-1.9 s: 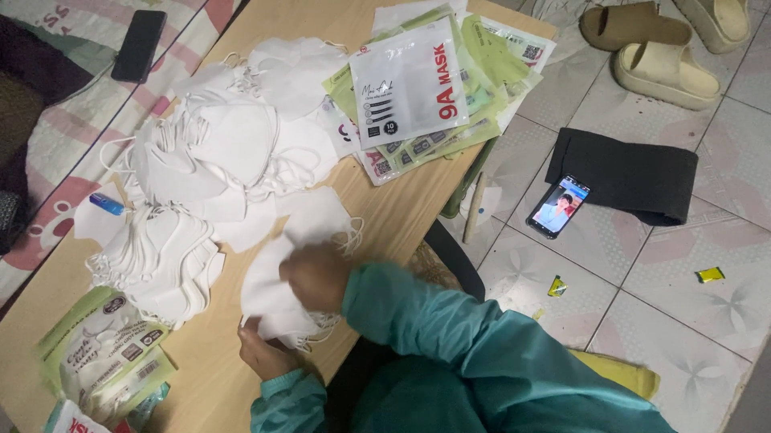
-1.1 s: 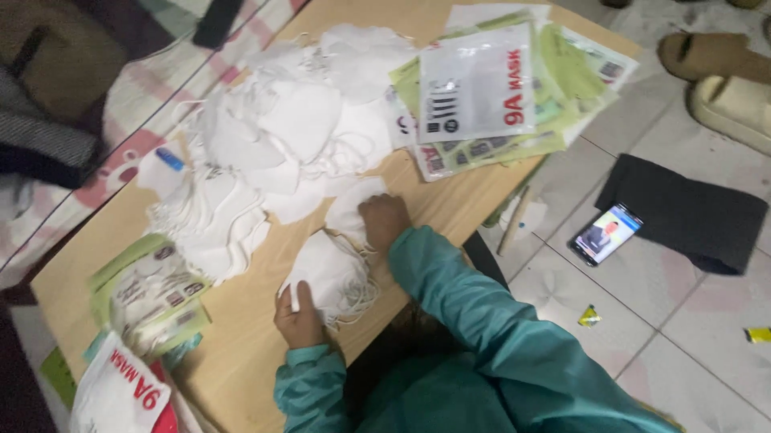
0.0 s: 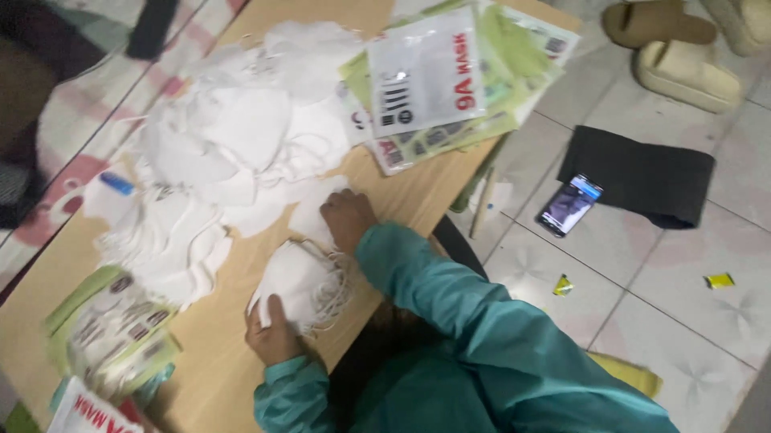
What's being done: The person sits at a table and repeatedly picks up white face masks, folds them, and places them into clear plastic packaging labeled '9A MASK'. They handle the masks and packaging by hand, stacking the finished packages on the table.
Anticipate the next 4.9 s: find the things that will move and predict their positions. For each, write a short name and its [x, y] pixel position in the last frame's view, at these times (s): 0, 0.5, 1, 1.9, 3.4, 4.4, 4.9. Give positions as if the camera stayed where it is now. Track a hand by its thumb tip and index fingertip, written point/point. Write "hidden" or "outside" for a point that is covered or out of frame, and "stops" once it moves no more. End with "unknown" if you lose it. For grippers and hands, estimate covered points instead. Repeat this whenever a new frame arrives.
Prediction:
stack of white folded face masks: [296, 286] [298, 284] [289, 286] [296, 282] [238, 319] [293, 279] [285, 283]
small pile of white face masks: [318, 210] [318, 210] [318, 210] [318, 210] [307, 232] [330, 196] [330, 196]
left hand: [271, 297]/[273, 295] [274, 297]/[252, 287] [260, 297]/[263, 287] [264, 295]/[268, 289] [210, 338]/[230, 316] [275, 292]/[270, 279] [260, 299]/[276, 290]
right hand: [333, 228]/[328, 215] [335, 221]/[328, 214] [302, 293]/[297, 293] [331, 212]/[328, 214] [318, 265]/[304, 258] [338, 216]/[341, 212] [307, 285]/[311, 282]

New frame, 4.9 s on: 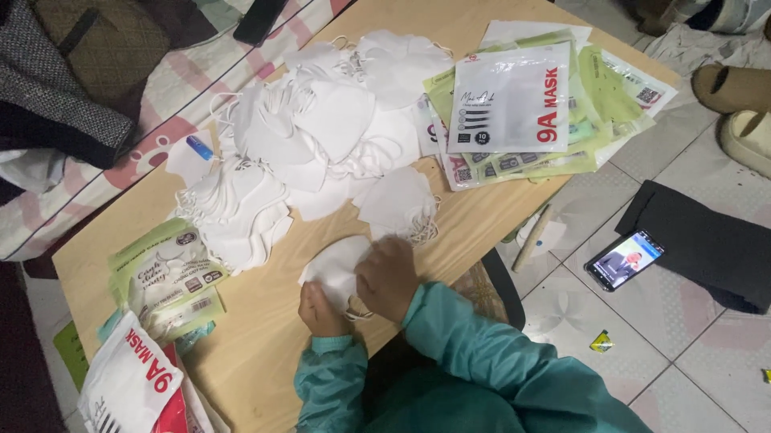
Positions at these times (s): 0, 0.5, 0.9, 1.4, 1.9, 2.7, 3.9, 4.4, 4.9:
left hand: [313, 282]/[327, 277] [321, 277]/[298, 264] [326, 281]/[326, 266] [329, 281]/[328, 267] [328, 280]/[328, 267] [325, 278]/[326, 269] [327, 277]/[324, 265] [329, 273]/[334, 271] [326, 281]/[292, 268]
right hand: [357, 279]/[360, 277] [394, 232]/[391, 213] [395, 222]/[392, 215] [395, 225]/[396, 224] [385, 225]/[392, 227] [383, 242]/[382, 225] [391, 229]/[394, 224] [345, 303]/[356, 304] [403, 228]/[400, 231]

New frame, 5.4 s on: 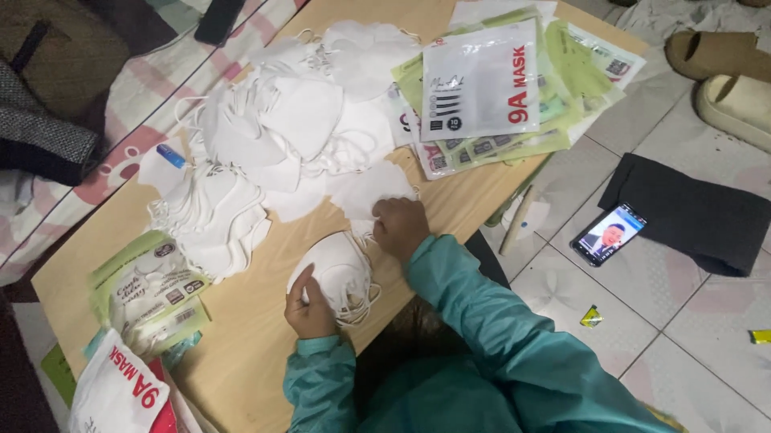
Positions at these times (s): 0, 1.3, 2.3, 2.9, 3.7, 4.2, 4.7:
left hand: [311, 282]/[309, 268] [296, 288]/[314, 293] [313, 279]/[311, 272] [311, 279]/[304, 271] [298, 284]/[313, 281] [305, 280]/[301, 289] [308, 280]/[306, 269]
right hand: [377, 221]/[375, 214] [336, 278]/[348, 288] [369, 219]/[368, 215] [349, 233]/[351, 221] [332, 295]/[338, 296] [368, 228]/[368, 216] [356, 232]/[361, 229]

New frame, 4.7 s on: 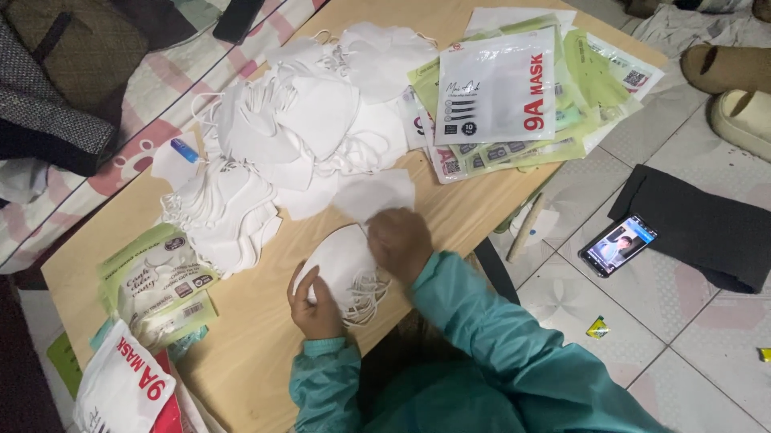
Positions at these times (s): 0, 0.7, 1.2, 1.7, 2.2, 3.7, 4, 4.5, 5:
stack of white folded face masks: [342, 269] [341, 270] [339, 275] [342, 270] [344, 268] [326, 265] [311, 270] [252, 302] [332, 265]
small pile of white face masks: [379, 198] [379, 198] [379, 198] [379, 198] [375, 199] hidden hidden [357, 237] [397, 184]
left hand: [320, 279]/[317, 268] [318, 278]/[312, 270] [315, 276]/[314, 268] [319, 277]/[306, 268] [315, 279]/[319, 271] [298, 281]/[312, 257] [300, 282]/[295, 268] [246, 320]/[232, 309] [320, 275]/[311, 268]
right hand: [369, 234]/[373, 231] [372, 231]/[375, 218] [359, 236]/[354, 234] [372, 228]/[371, 218] [388, 206]/[386, 206] [342, 277]/[337, 277] [328, 281]/[324, 268] [338, 284]/[336, 279] [363, 231]/[362, 215]

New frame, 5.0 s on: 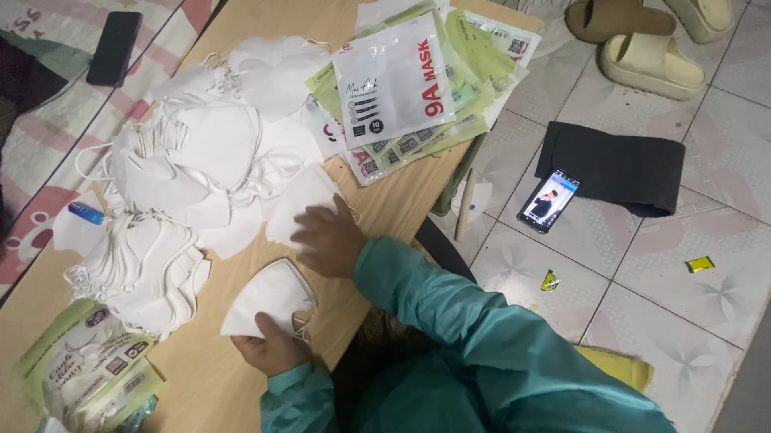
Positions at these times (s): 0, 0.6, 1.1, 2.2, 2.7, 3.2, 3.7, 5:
stack of white folded face masks: [270, 301] [278, 301] [263, 303] [287, 303] [281, 300] [292, 298] [285, 303] [276, 314]
left hand: [258, 315]/[248, 310] [265, 315]/[242, 306] [238, 332]/[250, 309] [260, 320]/[244, 310] [265, 316]/[248, 306] [262, 317]/[249, 308] [257, 320]/[241, 311] [259, 332]/[231, 313]
right hand: [298, 256]/[294, 239] [331, 221]/[323, 222] [292, 296]/[283, 292] [294, 244]/[298, 242] [283, 307]/[310, 309] [312, 253]/[316, 230] [289, 280]/[291, 261] [324, 261]/[326, 216]

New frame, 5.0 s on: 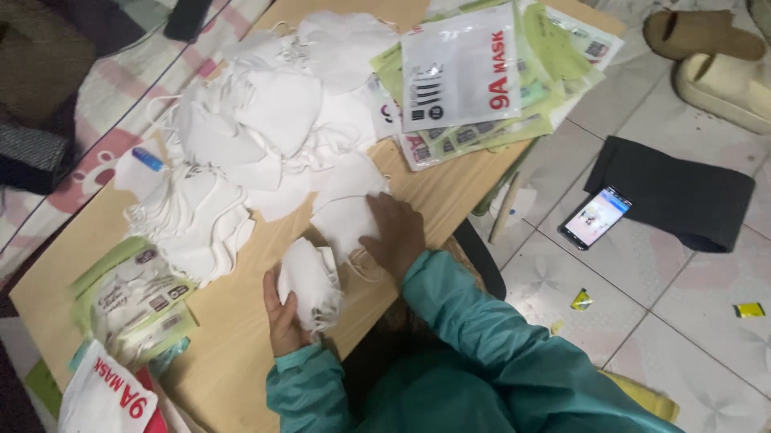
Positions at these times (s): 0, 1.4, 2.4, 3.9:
left hand: [292, 295]/[268, 273] [292, 285]/[286, 270] [282, 284]/[287, 270] [291, 284]/[291, 274]
right hand: [361, 239]/[369, 195] [344, 233]/[344, 207] [333, 254]/[327, 247] [326, 275]/[333, 282]

